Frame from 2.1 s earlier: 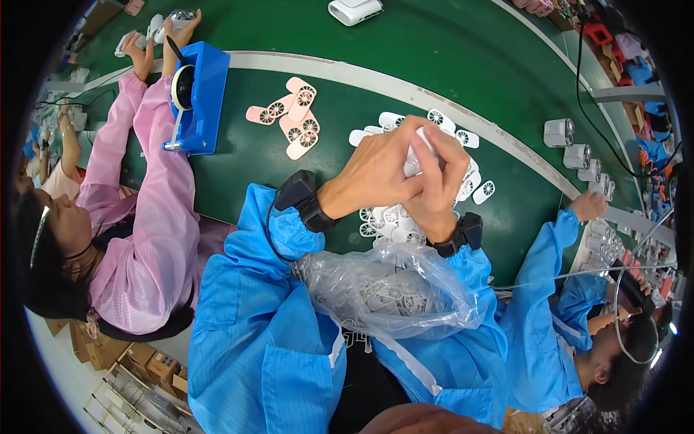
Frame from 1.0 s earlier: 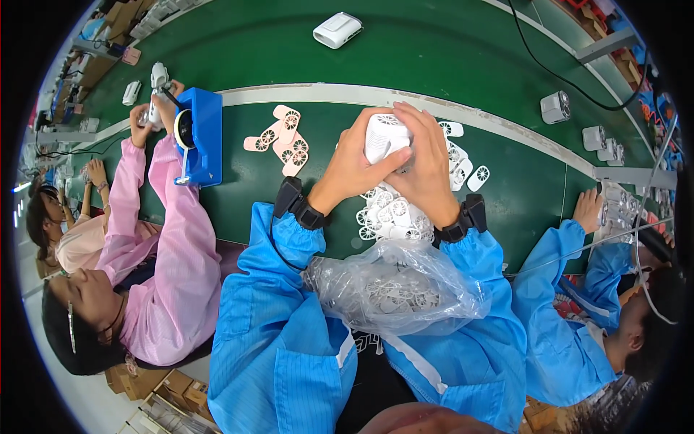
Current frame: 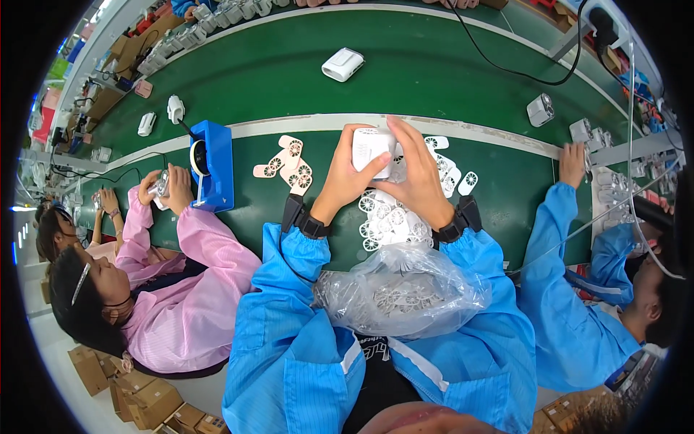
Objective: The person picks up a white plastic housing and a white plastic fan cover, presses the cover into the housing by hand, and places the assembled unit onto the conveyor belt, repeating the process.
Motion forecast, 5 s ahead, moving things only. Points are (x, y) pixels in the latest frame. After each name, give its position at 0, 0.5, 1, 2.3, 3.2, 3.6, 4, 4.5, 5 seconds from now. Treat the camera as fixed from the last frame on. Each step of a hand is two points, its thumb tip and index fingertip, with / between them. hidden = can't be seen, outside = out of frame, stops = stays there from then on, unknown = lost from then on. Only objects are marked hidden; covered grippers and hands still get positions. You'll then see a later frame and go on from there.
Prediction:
white plastic fan housing: (373, 152) (397, 140) (389, 151) (474, 88) (474, 88) (474, 88) (474, 88) hidden hidden
white plastic fan housing: (343, 64) (343, 64) (343, 64) (343, 64) (388, 67) (388, 69) (388, 82) (399, 78) (408, 152)
white plastic fan cover: hidden hidden hidden (452, 143) (429, 144) (438, 130) (442, 130) (443, 124) (426, 132)
left hand: (388, 157)/(373, 132) (374, 143)/(382, 121) (368, 133)/(376, 126) (363, 139)/(370, 131) (366, 72)/(400, 62) (383, 86)/(388, 57) (393, 92)/(382, 71) (409, 88)/(395, 64) (409, 151)/(407, 136)
right hand: (370, 179)/(387, 127) (398, 155)/(398, 127) (375, 165)/(391, 126) (541, 132)/(495, 137) (439, 148)/(440, 137) (442, 138)/(443, 128) (444, 132)/(444, 117) (447, 123)/(454, 105) (437, 131)/(433, 117)

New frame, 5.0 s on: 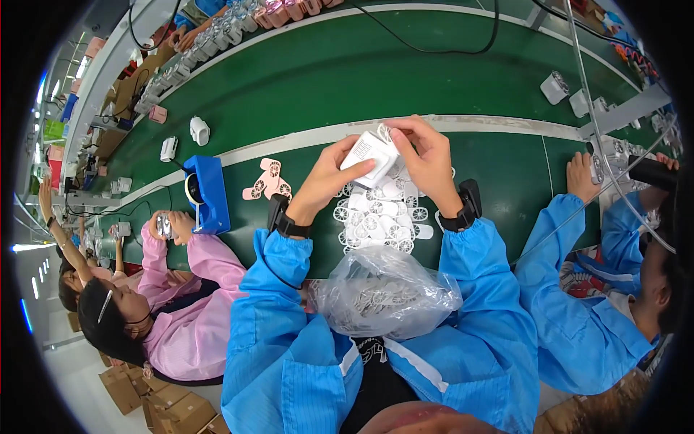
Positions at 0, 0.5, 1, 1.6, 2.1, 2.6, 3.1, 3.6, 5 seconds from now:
white plastic fan housing: (369, 159) (357, 175) (357, 177) (364, 176) (369, 170) (384, 146) (397, 148) (398, 160) (421, 168)
white plastic fan cover: (387, 135) (371, 157) (371, 160) hidden hidden hidden hidden hidden hidden
left hand: (371, 158)/(373, 141) (365, 188)/(358, 153) (369, 190)/(359, 152) (373, 183)/(357, 148) (372, 178)/(353, 154) (385, 164)/(364, 136) (387, 189)/(373, 134) (379, 173)/(381, 142) (352, 172)/(355, 151)
right hand: (394, 133)/(388, 119) (379, 164)/(368, 147) (377, 165)/(370, 150) (341, 207)/(357, 132) (341, 214)/(353, 137) (359, 167)/(374, 111) (363, 173)/(377, 116) (417, 140)/(380, 121) (428, 140)/(400, 109)

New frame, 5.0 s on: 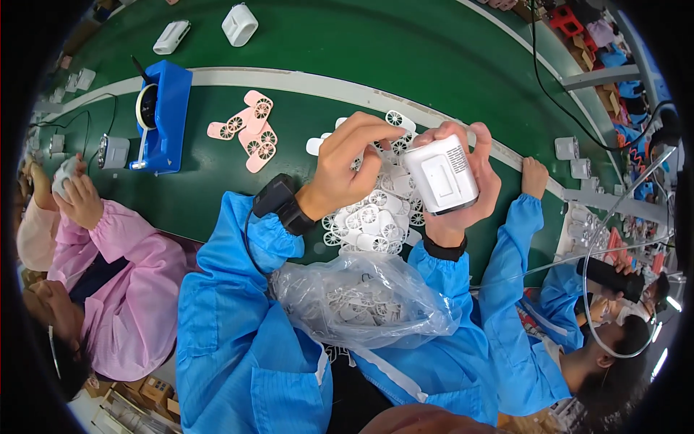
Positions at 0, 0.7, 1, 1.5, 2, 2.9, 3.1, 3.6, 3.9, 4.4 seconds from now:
white plastic fan housing: (440, 174) (438, 174) (437, 168) (437, 172) (441, 166) (390, 138) (384, 132) (388, 123) (401, 117) (481, 76)
left hand: (375, 153)/(396, 132) (417, 185)/(396, 157) (414, 183)/(394, 153) (417, 186)/(396, 156) (419, 175)/(402, 146) (374, 134)/(402, 134) (366, 122)/(394, 128) (374, 104)/(396, 104) (363, 85)/(400, 98) (367, 79)/(392, 90)
right hand: (488, 165)/(467, 115) (491, 159)/(470, 113) (491, 152)/(465, 111) (494, 156)/(462, 111) (503, 161)/(471, 111) (366, 179)/(429, 111) (360, 164)/(414, 107) (365, 154)/(412, 98) (383, 124)/(409, 91) (468, 68)/(488, 75)

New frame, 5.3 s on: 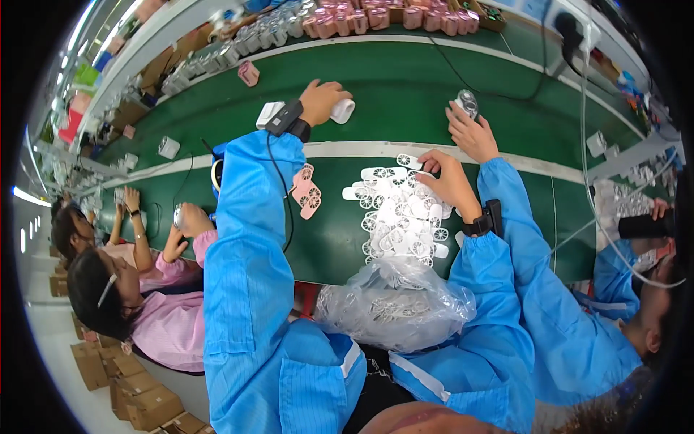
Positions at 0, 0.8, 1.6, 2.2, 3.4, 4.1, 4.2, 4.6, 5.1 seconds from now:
white plastic fan housing: (340, 109) (407, 179) (393, 173) (392, 171) (400, 175) (382, 177) (373, 180) (366, 195) (362, 178)
white plastic fan cover: (425, 174) (422, 165) (402, 168) (400, 168) hidden hidden hidden hidden hidden
left hand: (324, 110)/(345, 92) (402, 194)/(399, 159) (401, 198)/(398, 154) (400, 200)/(397, 155) (416, 217)/(401, 161) (423, 209)/(419, 183) (408, 187)/(414, 180) (371, 166)/(418, 192) (368, 166)/(415, 198)
right hand: (417, 175)/(421, 165) (419, 162)/(418, 152) (408, 178)/(400, 162) (409, 177)/(404, 164) (436, 176)/(397, 189) (423, 200)/(390, 182) (421, 204)/(388, 182) (401, 262)/(375, 203) (409, 246)/(388, 193)

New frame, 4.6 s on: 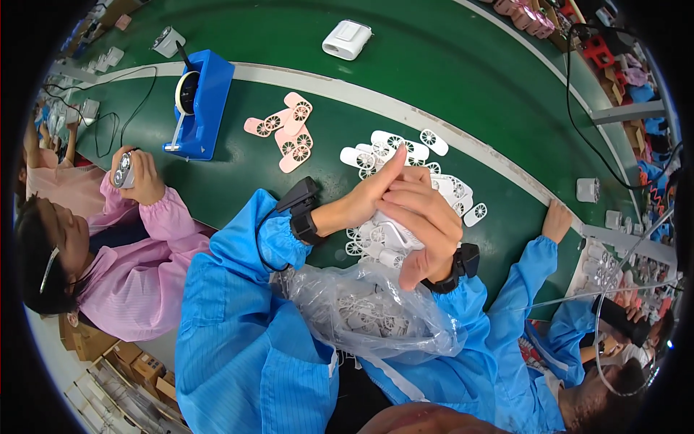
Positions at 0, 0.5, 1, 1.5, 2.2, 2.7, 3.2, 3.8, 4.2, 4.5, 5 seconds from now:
white plastic fan housing: (401, 226) (410, 213) (431, 193) (434, 198) (419, 159) (417, 149) (412, 169) (449, 113) (506, 107) (524, 112) (524, 112)
white plastic fan housing: (346, 40) (346, 40) (346, 40) (346, 40) (346, 40) (346, 40) (346, 40) (346, 40) (346, 40) (438, 60) (447, 57)
white plastic fan cover: (434, 141) (434, 141) (434, 141) (434, 141) (434, 141) (434, 141) (434, 141) (434, 141) (434, 141) (436, 135) (452, 135)
left hand: (395, 143)/(434, 189) (394, 146)/(429, 198) (431, 183)/(436, 175) (439, 214)/(433, 178) (419, 149)/(413, 141) (415, 142)/(417, 124) (416, 158)/(419, 137) (418, 144)/(415, 111) (395, 111)/(417, 81) (408, 69)/(439, 55) (440, 47)/(440, 52)
right hand: (402, 298)/(388, 200) (419, 284)/(410, 196) (521, 208)/(429, 164) (489, 211)/(418, 159) (419, 163)/(434, 135) (432, 160)/(436, 126) (444, 168)/(427, 138) (442, 123)/(463, 91) (492, 105)/(507, 93) (447, 135)/(459, 119) (451, 142)/(454, 131)

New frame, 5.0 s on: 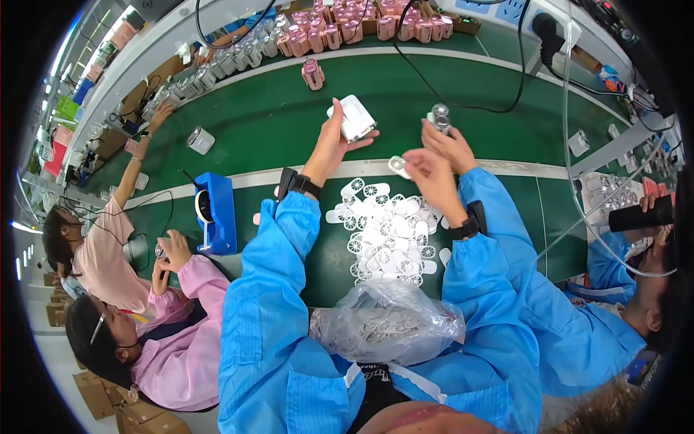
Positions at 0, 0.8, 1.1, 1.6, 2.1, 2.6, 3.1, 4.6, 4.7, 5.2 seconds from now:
white plastic fan housing: (352, 118) (362, 188) (362, 182) (362, 185) (370, 203) (343, 198) (303, 214) (342, 213) (345, 215) (357, 212)
white plastic fan cover: (401, 167) (374, 186) (372, 192) (380, 196) hidden hidden hidden hidden hidden hidden
left hand: (355, 108)/(363, 109) (369, 219)/(363, 184) (370, 221)/(365, 182) (375, 222)/(361, 191) (387, 253)/(386, 215) (386, 225)/(383, 198) (353, 195)/(389, 182) (401, 228)/(395, 211) (399, 228)/(393, 208) (398, 238)/(393, 213)
right hand: (403, 172)/(402, 162) (387, 198)/(378, 180) (387, 201)/(377, 184) (387, 205)/(379, 190) (374, 208)/(365, 213) (378, 230)/(358, 213) (367, 249)/(355, 222) (439, 188)/(379, 183) (449, 175)/(378, 183) (440, 188)/(382, 183)

